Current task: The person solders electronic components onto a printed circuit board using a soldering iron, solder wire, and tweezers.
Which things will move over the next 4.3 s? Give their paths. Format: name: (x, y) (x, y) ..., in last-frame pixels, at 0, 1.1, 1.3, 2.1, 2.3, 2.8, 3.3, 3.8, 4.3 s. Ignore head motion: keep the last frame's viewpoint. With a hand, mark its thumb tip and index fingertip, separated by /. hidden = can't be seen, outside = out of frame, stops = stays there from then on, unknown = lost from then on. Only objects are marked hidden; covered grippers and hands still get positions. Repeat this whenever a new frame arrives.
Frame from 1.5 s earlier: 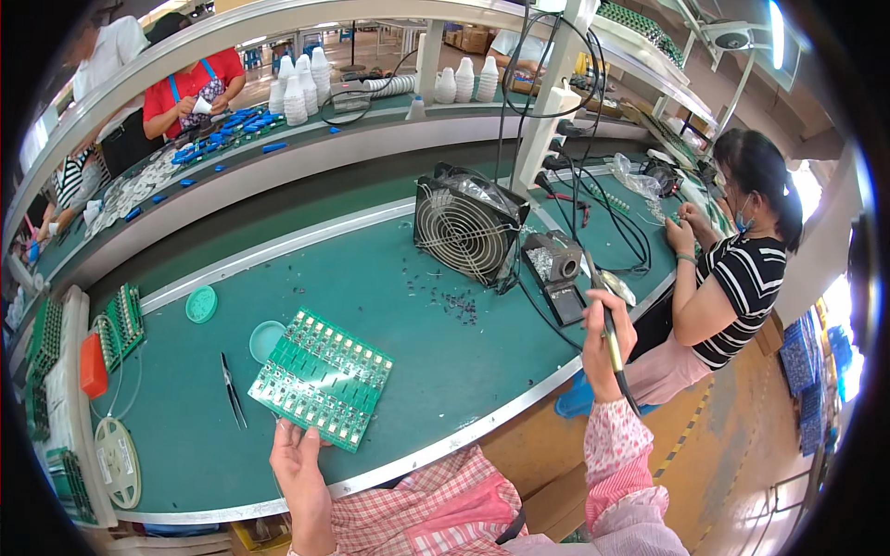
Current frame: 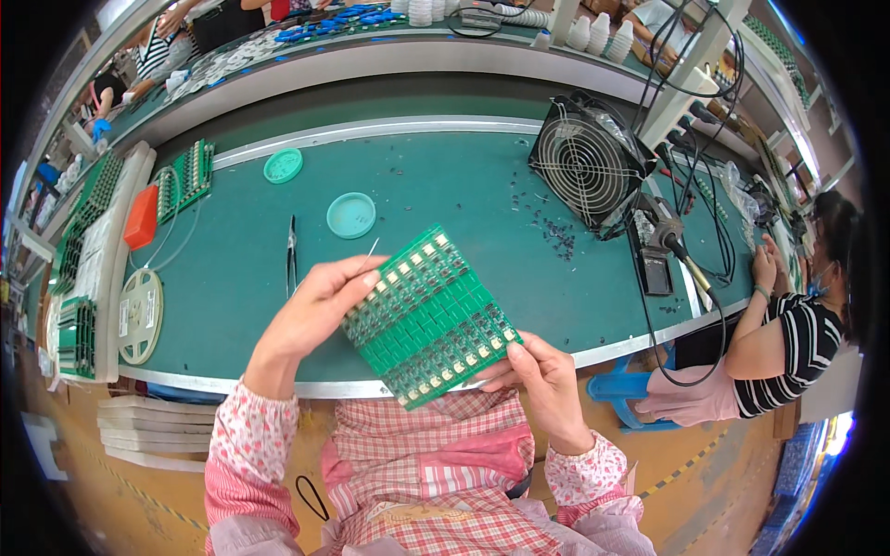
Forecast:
green printed circuit board panel: (431, 318) (427, 323) (427, 318) (119, 291) (46, 317) (44, 316) (71, 329) (68, 318) (64, 333)
left hand: (377, 278)/(395, 266) (385, 278)/(402, 267) (381, 275)/(397, 265) (90, 327)/(96, 318) (40, 357)/(42, 350) (43, 364)/(40, 364) (66, 373)/(65, 369) (80, 333)/(57, 318) (100, 295)/(93, 275)
right hand: (511, 349)/(489, 330) (502, 365)/(481, 343) (501, 362)/(482, 337) (483, 298)/(459, 305) (473, 310)/(453, 313) (468, 312)/(453, 317) (479, 300)/(464, 310) (482, 309)/(463, 320) (476, 317)/(457, 328)

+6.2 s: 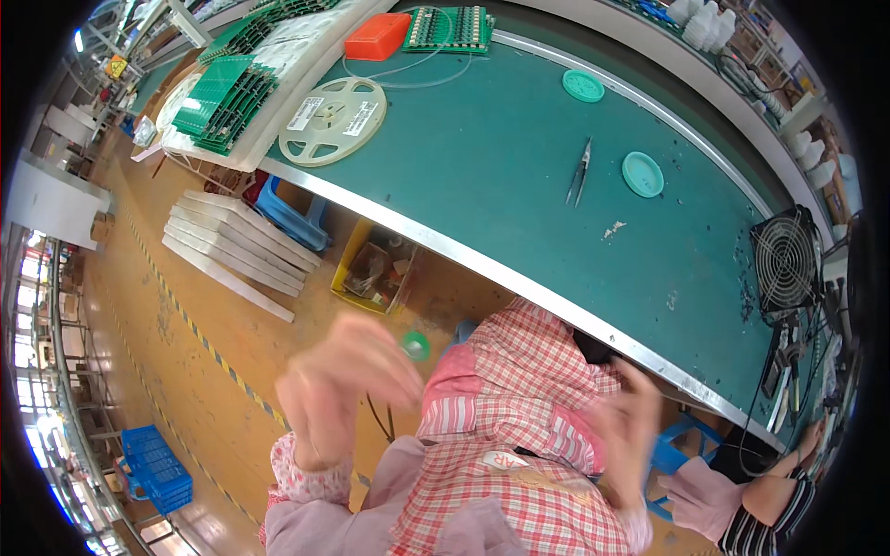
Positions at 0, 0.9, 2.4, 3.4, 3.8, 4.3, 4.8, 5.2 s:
green spool of solder wire: (414, 346) (487, 343) (482, 371) (542, 339) (537, 407) (608, 325) (600, 320) (623, 324)
left hand: (311, 381)/(397, 401) (489, 358)/(491, 323) (478, 368)/(482, 356) (516, 344)/(535, 314) (506, 384)/(534, 377) (572, 335)/(602, 318) (567, 312)/(587, 304) (611, 312)/(612, 286)
right hand: (616, 420)/(621, 407) (668, 466)/(652, 480) (566, 393)/(581, 374) (559, 435)/(555, 395) (590, 394)/(581, 378) (612, 383)/(584, 366) (647, 435)/(624, 438) (627, 373)/(641, 335)

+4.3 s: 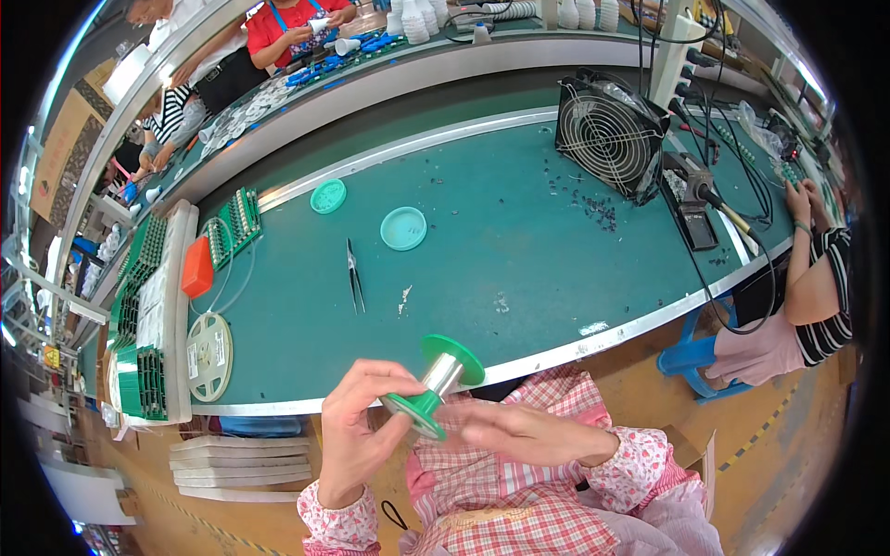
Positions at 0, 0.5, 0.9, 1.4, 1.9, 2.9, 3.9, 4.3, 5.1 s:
green spool of solder wire: (435, 386) (411, 395) (406, 397) (388, 343) (373, 377) (328, 339) (328, 410) (340, 335) (359, 342)
left hand: (415, 413)/(415, 391) (380, 409)/(383, 397) (380, 401)/(376, 379) (363, 377)/(361, 363) (321, 373)/(335, 358) (292, 348)/(300, 329) (283, 381)/(297, 373) (293, 333)/(302, 321) (325, 330)/(326, 314)
right hand: (474, 424)/(454, 422) (537, 445)/(526, 455) (463, 418)/(448, 384) (494, 470)/(488, 473) (441, 407)/(429, 377) (411, 400)/(402, 324) (548, 305)/(543, 305) (430, 429)/(408, 404) (453, 357)/(434, 350)

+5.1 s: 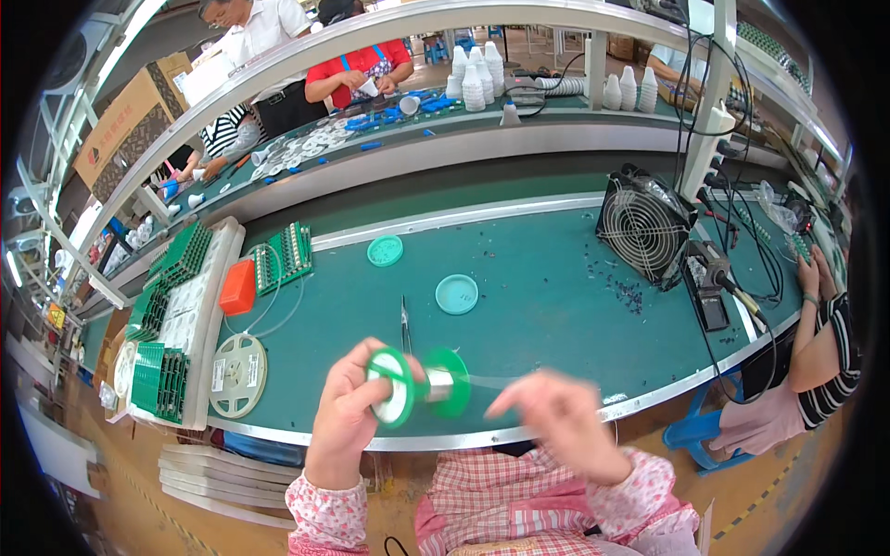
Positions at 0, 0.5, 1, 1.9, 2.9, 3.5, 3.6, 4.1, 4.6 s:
green spool of solder wire: (420, 385) (412, 407) (403, 415) (411, 345) (455, 375) (458, 360) (454, 355) (428, 332) (455, 369)
left hand: (392, 370)/(392, 356) (378, 387)/(389, 376) (370, 386)/(371, 377) (370, 350)/(363, 334) (419, 369)/(423, 349) (402, 344)/(416, 335) (411, 345)/(417, 333) (393, 326)/(384, 323) (406, 353)/(422, 341)
right hand: (503, 406)/(484, 400) (567, 367)/(568, 339) (535, 368)/(531, 369) (534, 507)/(528, 507) (496, 408)/(494, 368) (490, 416)/(490, 355) (479, 420)/(477, 379) (559, 452)/(558, 454) (489, 431)/(485, 389)

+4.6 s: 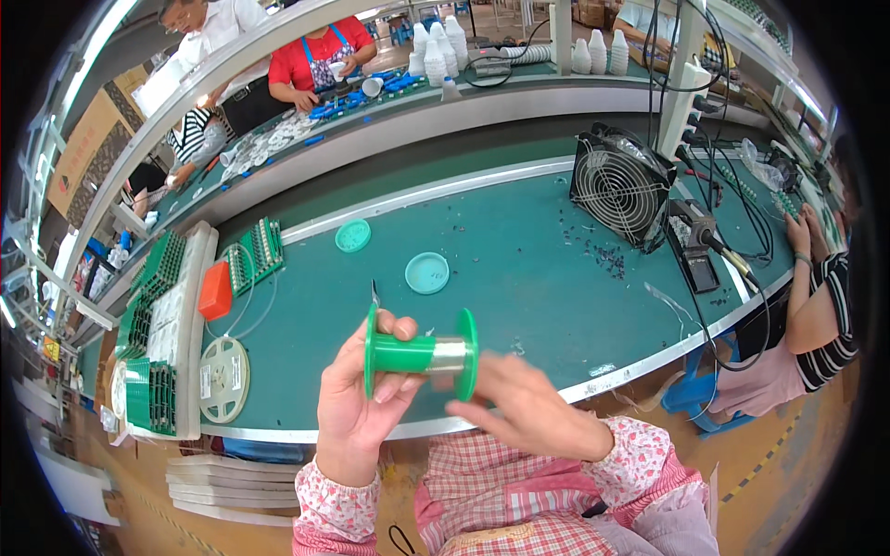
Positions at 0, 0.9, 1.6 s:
green spool of solder wire: (420, 354) (369, 340) (372, 319)
left hand: (366, 342)/(383, 328) (318, 335)/(332, 324) (342, 318)/(349, 304)
right hand: (468, 414)/(459, 371) (548, 351)/(545, 307) (523, 424)/(511, 424)

